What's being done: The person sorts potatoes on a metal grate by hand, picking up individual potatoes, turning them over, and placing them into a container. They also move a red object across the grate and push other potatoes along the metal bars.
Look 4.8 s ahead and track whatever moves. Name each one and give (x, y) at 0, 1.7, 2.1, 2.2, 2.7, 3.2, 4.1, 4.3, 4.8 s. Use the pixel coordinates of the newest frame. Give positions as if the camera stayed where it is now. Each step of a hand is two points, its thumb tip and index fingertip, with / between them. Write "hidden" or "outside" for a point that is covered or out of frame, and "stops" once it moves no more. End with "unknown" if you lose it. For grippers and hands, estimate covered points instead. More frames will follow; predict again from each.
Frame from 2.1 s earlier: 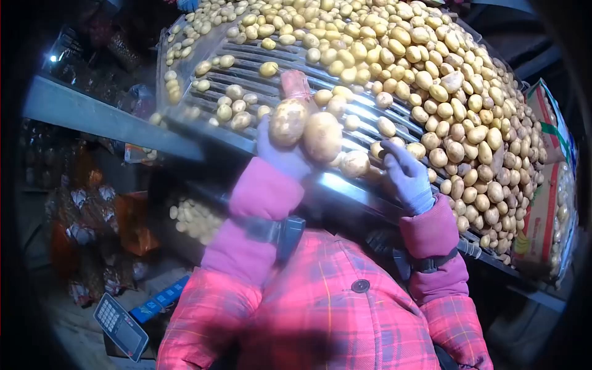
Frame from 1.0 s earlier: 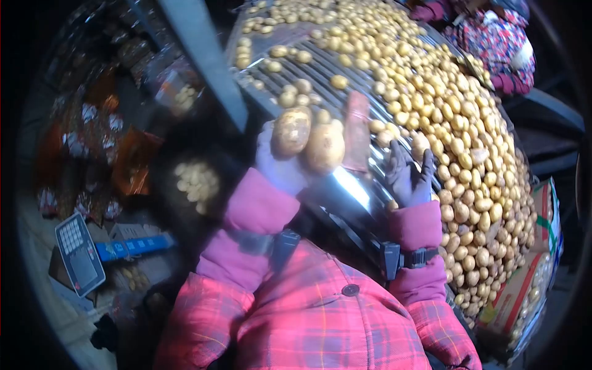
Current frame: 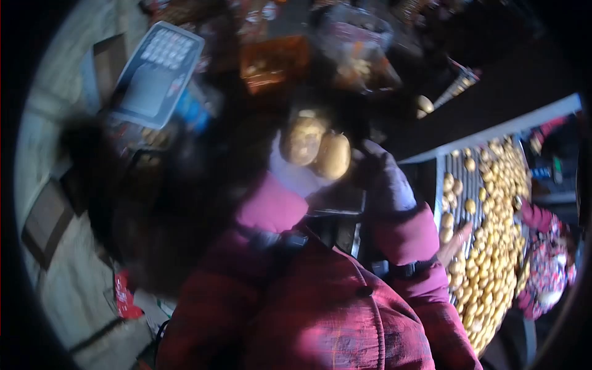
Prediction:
long red wrapped paddle: (453, 245) (453, 245) (453, 245) (453, 245) (453, 245) (453, 251) (478, 255) (471, 272) (469, 337)
round tan potato: hidden hidden hidden hidden hidden hidden hidden (476, 299) (467, 292)
left hand: (274, 129)/(318, 120) (171, 205)/(177, 205) (182, 205)/(184, 212) (206, 199)/(203, 212) (407, 257)/(413, 242) (442, 260)/(456, 242) (462, 247)/(473, 233) (455, 265)/(466, 254) (479, 284)/(474, 292)
right hand: (391, 155)/(363, 145) (291, 218)/(292, 219) (319, 243)/(318, 239) (363, 267)/(360, 257) (414, 333)/(424, 330) (425, 327)/(438, 327) (469, 275)/(472, 273) (483, 307)/(482, 292) (469, 334)/(470, 325)

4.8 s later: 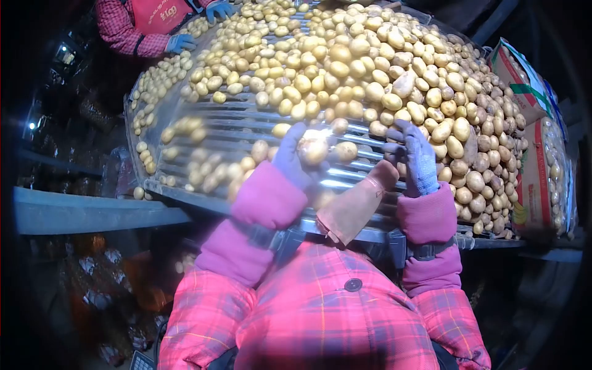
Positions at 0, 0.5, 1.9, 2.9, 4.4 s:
round tan potato: (314, 149) hidden (254, 173) (262, 172) hidden
large greyish-brown potato: hidden hidden hidden (427, 142) (173, 266)
left hand: (301, 130)/(321, 128) (315, 158)/(328, 146) (240, 162)/(251, 152) (272, 180)/(264, 152) (173, 275)/(187, 267)
right hand: (395, 131)/(384, 121) (307, 155)/(309, 145) (466, 136)/(471, 128) (420, 141)/(429, 131) (203, 217)/(190, 201)

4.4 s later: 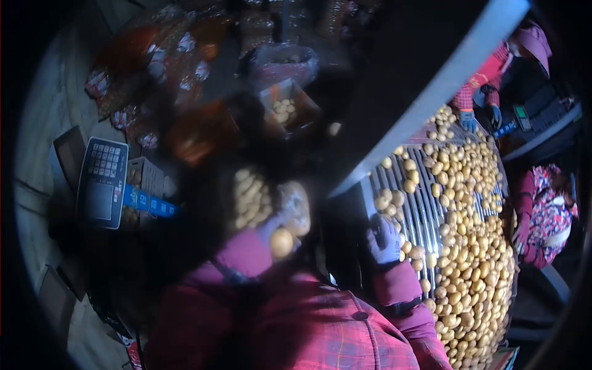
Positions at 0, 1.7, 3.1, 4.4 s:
long red wrapped paddle: (421, 332) (421, 332) (421, 332) (438, 199)
left hand: (287, 213)/(296, 222) (208, 139)/(217, 139) (396, 203)/(405, 189) (389, 182)/(398, 165)
right hand: (366, 234)/(376, 216) (360, 234)/(368, 213) (442, 332)/(445, 330) (437, 200)/(438, 199)

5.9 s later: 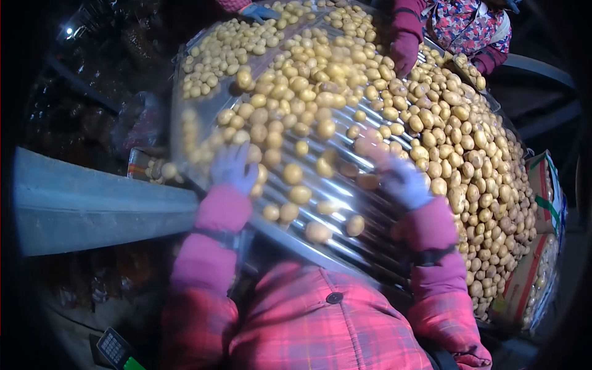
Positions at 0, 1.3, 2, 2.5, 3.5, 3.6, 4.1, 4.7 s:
long red wrapped paddle: (375, 155) (400, 148) (400, 148) (401, 149) (397, 146) (412, 162) (375, 201) (416, 166)
left hand: (254, 165)/(246, 142) (225, 97)/(207, 89) (248, 132)/(242, 128) (260, 150)/(254, 140) (134, 276)/(136, 272) (143, 269)/(148, 270) (323, 239)/(321, 213) (299, 200)/(283, 183)
right hand: (387, 179)/(385, 161) (393, 164)/(402, 138) (392, 163)/(401, 136) (392, 161)/(402, 137) (398, 160)/(401, 139) (411, 167)/(415, 149) (373, 209)/(380, 195) (410, 166)/(414, 149)

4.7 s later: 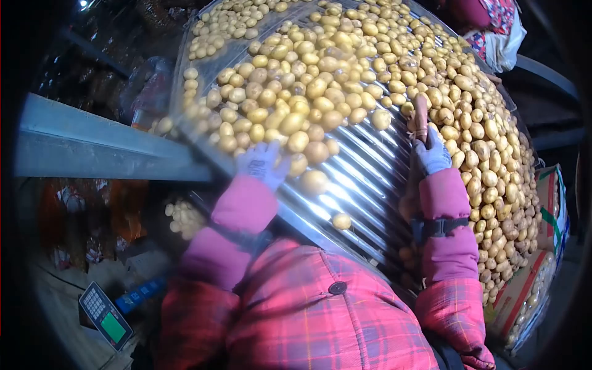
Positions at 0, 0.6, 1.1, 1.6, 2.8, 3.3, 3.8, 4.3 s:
long red wrapped paddle: (418, 143) (391, 148) stops
handful of small potatoes: hidden hidden hidden hidden (281, 84) (234, 157) (235, 184) (187, 213)
left hand: (288, 162)/(274, 143) (288, 162)/(278, 144) (289, 161)/(279, 143) (267, 78)/(265, 67) (289, 85)/(288, 81) (211, 153)/(240, 139) (199, 173)/(233, 154) (179, 207)/(194, 197)
right hand: (411, 142)/(418, 126) (374, 86)/(377, 75) (364, 48)/(363, 44) (343, 84)/(336, 73) (396, 100)/(400, 86) (250, 167)/(250, 145) (284, 131)/(293, 118) (199, 242)/(173, 230)

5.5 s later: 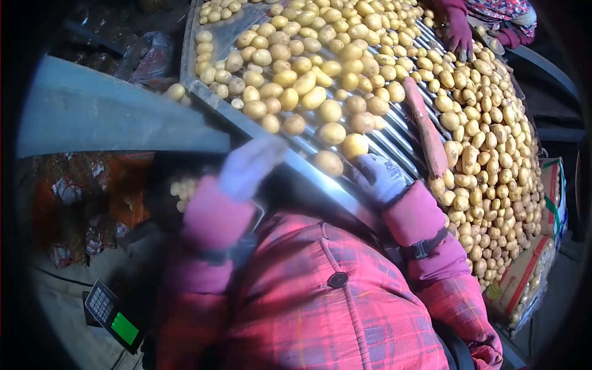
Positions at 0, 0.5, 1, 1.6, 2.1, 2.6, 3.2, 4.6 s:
round golden potato: hidden hidden (306, 134) (266, 159) hidden hidden hidden hidden
round yellow spotted potato: (355, 146) (355, 146) (355, 146) (355, 146) (272, 159) hidden hidden hidden
left hand: (276, 159)/(283, 147) (339, 136)/(341, 112) (225, 133)/(243, 127) (243, 148)/(266, 142) (245, 151)/(270, 143) (159, 172)/(164, 169) (263, 167)/(283, 158) (337, 140)/(330, 115)
right hand: (353, 174)/(356, 165) (392, 165)/(392, 148) (321, 161)/(310, 140) (379, 158)/(374, 134) (339, 171)/(332, 142) (332, 169)/(321, 141) (457, 200)/(469, 189) (462, 179)/(469, 170)

